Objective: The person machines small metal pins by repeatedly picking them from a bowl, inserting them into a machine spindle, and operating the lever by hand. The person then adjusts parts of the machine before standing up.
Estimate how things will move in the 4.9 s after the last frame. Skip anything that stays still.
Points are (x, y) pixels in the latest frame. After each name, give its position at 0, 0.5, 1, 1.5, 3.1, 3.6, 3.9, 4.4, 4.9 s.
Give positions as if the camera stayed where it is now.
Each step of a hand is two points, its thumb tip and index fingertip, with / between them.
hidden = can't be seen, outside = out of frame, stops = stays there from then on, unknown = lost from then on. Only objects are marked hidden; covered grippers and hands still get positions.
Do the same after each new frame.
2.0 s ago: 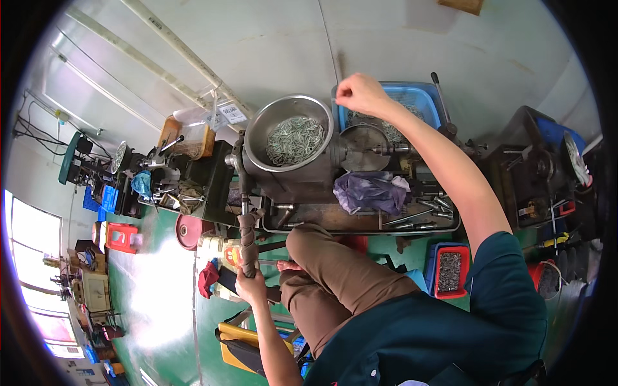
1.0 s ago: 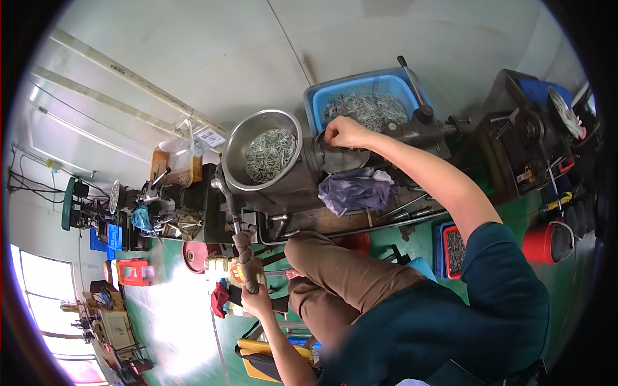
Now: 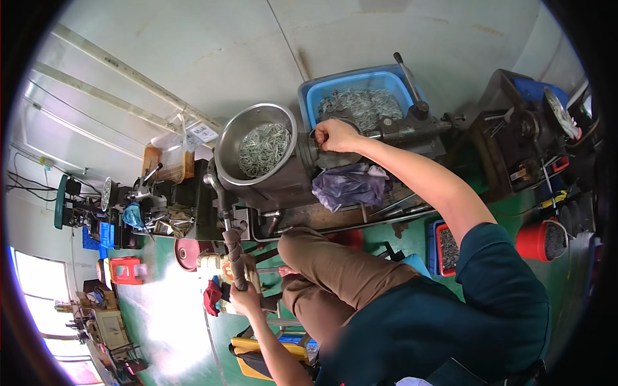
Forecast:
cloth-wrapped machine lever: (235, 254) (216, 253) (216, 255) (217, 253) (243, 251) stops
steel feed lever with black grip: (406, 73) (406, 73) (455, 113) (455, 118) (410, 72) stops
small metal pin: hidden hidden hidden hidden hidden hidden (263, 149) (320, 121) (322, 145)
left hand: (246, 283)/(241, 285) (218, 282)/(215, 281) (220, 283)/(216, 282) (221, 282)/(217, 279) (255, 281)/(248, 283) stops
right hand: (325, 148)/(322, 143) (363, 96)/(366, 90) (460, 114)/(473, 114) (463, 124)/(479, 132) (341, 119)/(342, 113) (277, 150)/(274, 146) (268, 147)/(266, 144) (323, 123)/(324, 124) (329, 146)/(326, 142)

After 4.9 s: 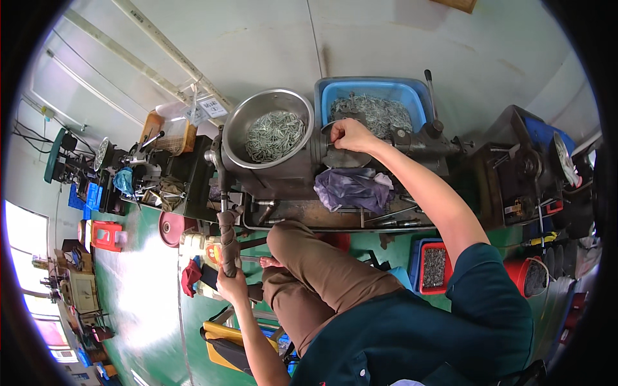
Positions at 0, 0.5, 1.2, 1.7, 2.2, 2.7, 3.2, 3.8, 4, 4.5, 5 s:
cloth-wrapped machine lever: (228, 237) (227, 238) (207, 232) (205, 232) (206, 232) (206, 232) (218, 236) (231, 237) stops
steel feed lever with black grip: (431, 90) (431, 90) (431, 90) (453, 118) (464, 142) (465, 142) (465, 131) (438, 95) stops
left hand: (235, 269)/(230, 270) (235, 269)/(229, 271) (205, 263)/(201, 261) (203, 262)/(200, 261) (203, 261)/(199, 260) (204, 261)/(200, 260) (219, 266)/(213, 266) (238, 269)/(231, 268) stops
right hand: (337, 145)/(335, 141) (336, 147)/(334, 141) (337, 137)/(340, 132) (452, 105)/(459, 107) (475, 148)/(488, 159) (474, 149)/(487, 160) (473, 131)/(482, 130) (338, 145)/(339, 141) (342, 142)/(343, 138) (288, 139)/(284, 110) (282, 128)/(283, 126)

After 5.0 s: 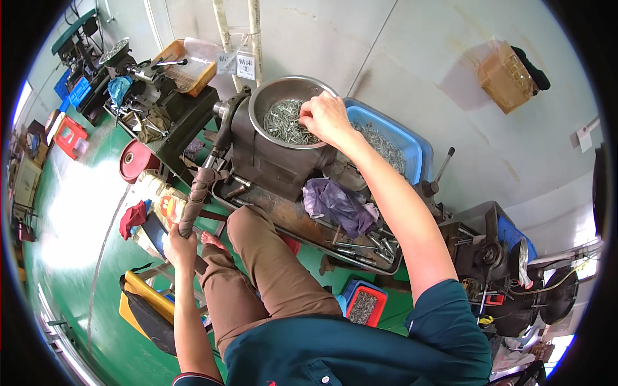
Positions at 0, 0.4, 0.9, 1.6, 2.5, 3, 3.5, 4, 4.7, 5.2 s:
cloth-wrapped machine lever: (197, 196) (198, 195) (196, 197) (196, 196) (171, 180) (173, 181) (173, 180) (173, 180) (197, 197) (197, 198)
steel feed lever with black grip: (446, 162) (446, 162) (446, 162) (446, 162) (446, 162) (453, 193) (448, 211) (449, 212) (449, 175) (449, 175)
small metal pin: (299, 121) (326, 95) (341, 158) (337, 158) hidden hidden hidden hidden hidden (337, 158)
left hand: (188, 230)/(182, 228) (189, 231)/(183, 227) (189, 231)/(183, 227) (188, 230)/(182, 226) (155, 208)/(152, 207) (156, 209)/(152, 205) (156, 209)/(152, 205) (156, 209)/(153, 204) (187, 231)/(181, 227) (188, 232)/(182, 227)
right hand: (305, 121)/(305, 119) (329, 100)/(330, 99) (344, 161)/(346, 159) (342, 163)/(343, 161) (356, 152)/(357, 151) (457, 189)/(461, 192) (453, 220)/(460, 233) (453, 221)/(460, 233) (402, 165)/(407, 161) (341, 162)/(342, 160)

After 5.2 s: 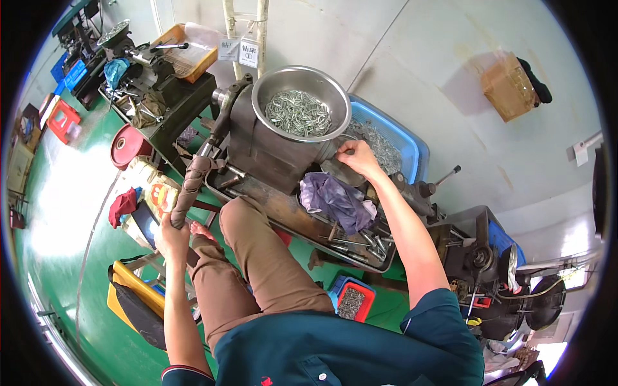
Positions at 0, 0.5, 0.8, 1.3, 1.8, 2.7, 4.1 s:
cloth-wrapped machine lever: (191, 186) (192, 185) (192, 185) (190, 186) (191, 185) (193, 185) (165, 168)
steel feed lever with black grip: (447, 176) (447, 176) (447, 176) (447, 176) (447, 176) (447, 176) (446, 211)
small metal pin: (336, 152) (352, 137) hidden hidden hidden hidden hidden
small metal pin: hidden hidden hidden (299, 112) (352, 90) (335, 155) hidden
right hand: (340, 157)/(341, 155) (356, 139)/(354, 140) (346, 107)/(366, 95) (300, 118)/(304, 111) (355, 92)/(353, 95) (341, 157)/(341, 156) (450, 219)/(455, 228)

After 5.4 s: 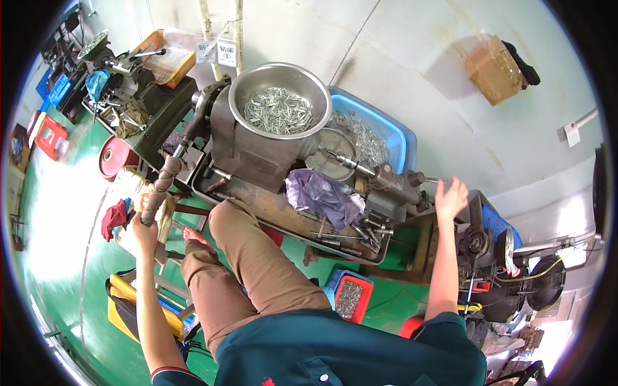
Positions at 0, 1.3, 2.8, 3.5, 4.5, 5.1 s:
cloth-wrapped machine lever: (162, 185) (177, 193) (176, 193) (173, 191) (150, 176) (151, 175)
steel feed lever with black grip: (436, 180) (426, 146) (426, 146) (426, 146) (436, 189) (434, 199)
small metal pin: hidden (296, 103) (323, 148) (320, 146) hidden hidden
left hand: (147, 219)/(141, 215) (169, 230)/(162, 225) (169, 230)/(162, 225) (166, 227)/(159, 223) (133, 207)/(129, 204) (133, 207)/(128, 202)
right hand: (438, 181)/(448, 178) (302, 104)/(308, 102) (325, 151)/(330, 146) (321, 149)/(328, 144) (445, 190)/(448, 196) (438, 208)/(445, 221)

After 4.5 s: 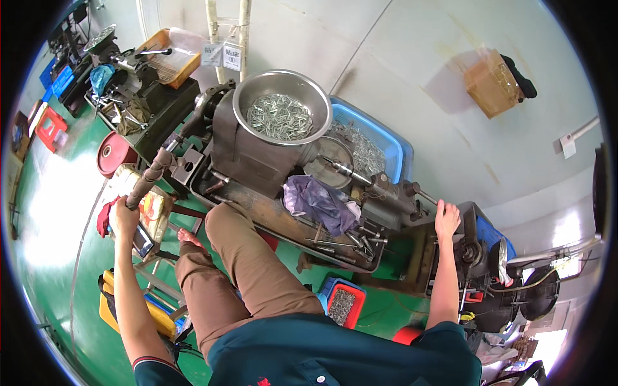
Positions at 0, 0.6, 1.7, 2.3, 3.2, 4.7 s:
cloth-wrapped machine lever: (151, 175) (151, 174) (179, 192) (176, 192) hidden (176, 192)
steel feed lever with black grip: (432, 200) (429, 209) (427, 159) stops
small metal pin: hidden hidden hidden hidden (303, 118) (319, 155)
left hand: (132, 205)/(128, 201) (132, 205)/(128, 199) (169, 229)/(162, 222) (167, 229)/(160, 224) unknown
right hand: (440, 201)/(443, 207) (433, 219)/(440, 232) (359, 156)/(362, 154) (331, 155)/(333, 151) (311, 118)/(312, 115) (321, 158)/(324, 152)

